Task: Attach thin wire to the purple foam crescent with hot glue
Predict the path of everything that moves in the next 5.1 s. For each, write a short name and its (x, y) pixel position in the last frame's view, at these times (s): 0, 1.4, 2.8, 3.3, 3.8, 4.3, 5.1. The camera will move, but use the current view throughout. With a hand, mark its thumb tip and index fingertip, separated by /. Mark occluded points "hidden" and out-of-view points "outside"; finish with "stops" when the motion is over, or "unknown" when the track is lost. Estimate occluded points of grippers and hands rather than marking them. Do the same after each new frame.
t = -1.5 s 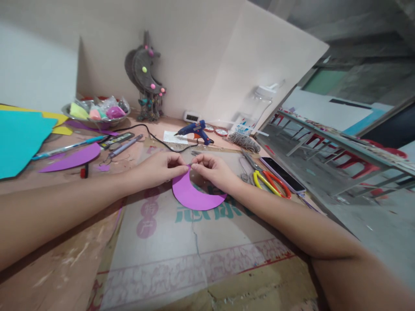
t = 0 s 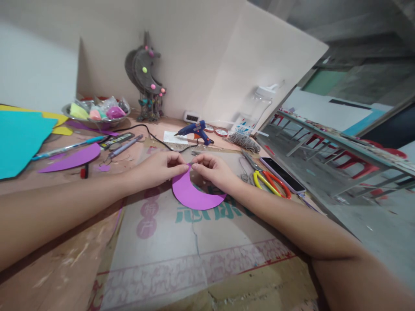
purple foam crescent: (192, 197) (202, 179) (209, 218) (214, 208) (209, 205) (206, 208) (206, 206)
thin grey wire: (193, 168) (190, 152) (200, 190) (200, 187) (198, 182) (199, 185) (214, 173)
left hand: (188, 168)/(184, 174) (187, 155)/(179, 163) (193, 175)/(187, 184) (195, 186)/(197, 182) (196, 186)/(196, 183) (190, 185)/(187, 188) (190, 185)/(188, 187)
right hand: (192, 165)/(193, 166) (198, 155)/(196, 161) (195, 162)/(189, 168) (197, 165)/(190, 169) (195, 168)/(188, 168) (202, 191)/(193, 181) (237, 150)/(232, 161)

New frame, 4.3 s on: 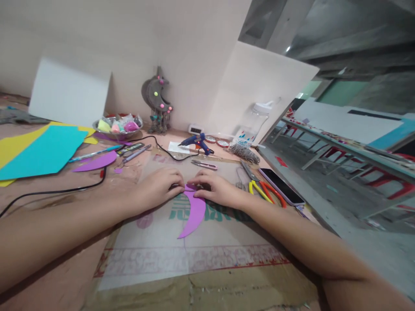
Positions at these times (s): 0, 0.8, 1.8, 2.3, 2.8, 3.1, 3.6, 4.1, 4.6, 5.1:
purple foam crescent: (197, 210) (197, 208) (195, 207) (193, 204) (185, 206) (182, 202) (181, 198) stops
thin grey wire: (193, 189) (205, 179) (193, 187) (192, 186) (195, 182) (195, 180) (197, 174) (193, 181) (194, 178) (197, 182)
left hand: (184, 188)/(183, 191) (185, 188)/(183, 191) (183, 185)/(182, 187) (183, 178)/(180, 184) (184, 176)/(182, 172) (188, 181)/(182, 187) (185, 181)/(180, 187) (186, 180)/(179, 187) (184, 176)/(175, 187) (184, 176)/(176, 186)
right hand: (194, 194)/(188, 185) (225, 159)/(222, 169) (195, 183)/(193, 176) (194, 184)/(191, 176) (196, 181)/(197, 184) (196, 178)/(198, 183) (204, 170)/(199, 175) (194, 183)/(195, 188) (198, 177)/(198, 188) (213, 161)/(212, 149)

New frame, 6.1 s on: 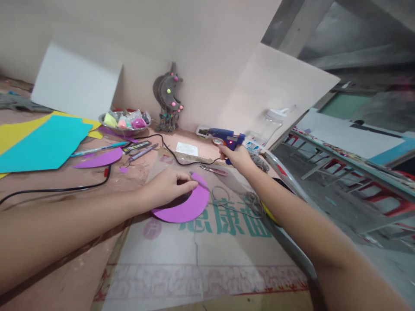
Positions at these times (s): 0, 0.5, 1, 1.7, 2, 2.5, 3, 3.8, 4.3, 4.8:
blue hot glue gun: (226, 138) (236, 176) (226, 184) stops
right hand: (219, 145)/(219, 152) (225, 180)/(225, 190) (216, 189)/(220, 196) (213, 190)/(221, 193) (213, 191)/(219, 193) (214, 189)/(219, 191) stops

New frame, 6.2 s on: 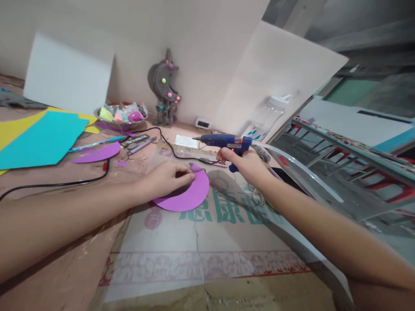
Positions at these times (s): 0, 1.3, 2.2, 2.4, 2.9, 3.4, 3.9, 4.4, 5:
blue hot glue gun: (229, 143) (228, 174) (227, 174) (227, 174) (227, 173) (229, 172) (229, 171) (229, 168) (221, 126)
right hand: (222, 149)/(220, 159) (217, 179)/(219, 183) (217, 180)/(220, 181) (217, 180)/(220, 181) (217, 177)/(218, 179) (218, 176)/(222, 181) (220, 176)/(226, 190) (221, 172)/(226, 184) (216, 132)/(215, 132)

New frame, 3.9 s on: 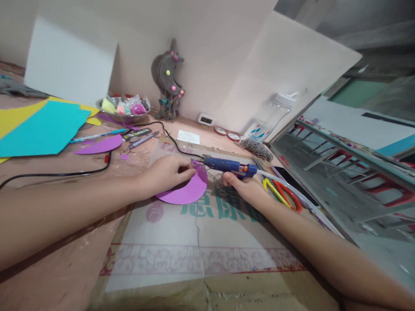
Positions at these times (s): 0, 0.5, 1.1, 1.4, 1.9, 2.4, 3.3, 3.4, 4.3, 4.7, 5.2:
purple foam crescent: (190, 192) (191, 193) (192, 193) (193, 193) (193, 193) (191, 198) (192, 201) (193, 202) (191, 197) (194, 200) (194, 202)
blue hot glue gun: (231, 168) (232, 164) (225, 121) (209, 129) stops
thin grey wire: (209, 174) (209, 173) (213, 175) (212, 174) (211, 170) (204, 168) stops
left hand: (194, 170)/(187, 178) (195, 172)/(186, 180) (196, 172)/(187, 180) (196, 171)/(188, 180) (196, 172)/(189, 181) (197, 176)/(189, 184) (196, 182)/(188, 190) (196, 182)/(188, 190) (197, 174)/(190, 182) (196, 160)/(194, 170) (197, 164)/(197, 168)
right hand: (222, 172)/(228, 186) (224, 169)/(228, 181) (219, 128)/(218, 128) (206, 134)/(208, 139) (217, 148)/(215, 145) (206, 167)/(205, 167) (207, 165)/(207, 167) (206, 165)/(206, 167) (204, 168)/(207, 172) (206, 169)/(208, 175) (205, 170)/(209, 177)

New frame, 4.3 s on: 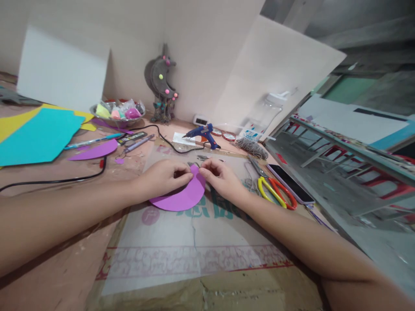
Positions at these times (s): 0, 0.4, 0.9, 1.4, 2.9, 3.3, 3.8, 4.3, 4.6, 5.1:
purple foam crescent: (187, 198) (190, 200) (190, 203) (196, 208) (195, 210) (196, 212) (197, 213) (195, 206) (189, 199) (191, 197)
thin grey wire: (198, 165) (196, 164) (196, 167) (198, 171) (196, 175) (196, 175) (196, 175) (198, 168) (196, 164) (197, 162)
left hand: (192, 175)/(186, 183) (190, 161)/(189, 172) (191, 165)/(191, 169) (192, 172)/(192, 178) (193, 174)/(193, 180) (193, 175)/(193, 180) (193, 174)/(192, 180) (193, 169)/(192, 175) (191, 163)/(190, 168) (191, 166)/(194, 161)
right hand: (199, 169)/(201, 172) (201, 169)/(203, 176) (200, 171)/(203, 177) (203, 168)/(197, 162) (197, 172)/(199, 174) (197, 171)/(200, 174) (198, 171)/(200, 173) (205, 164)/(205, 156) (200, 170)/(202, 173) (200, 169)/(205, 176)

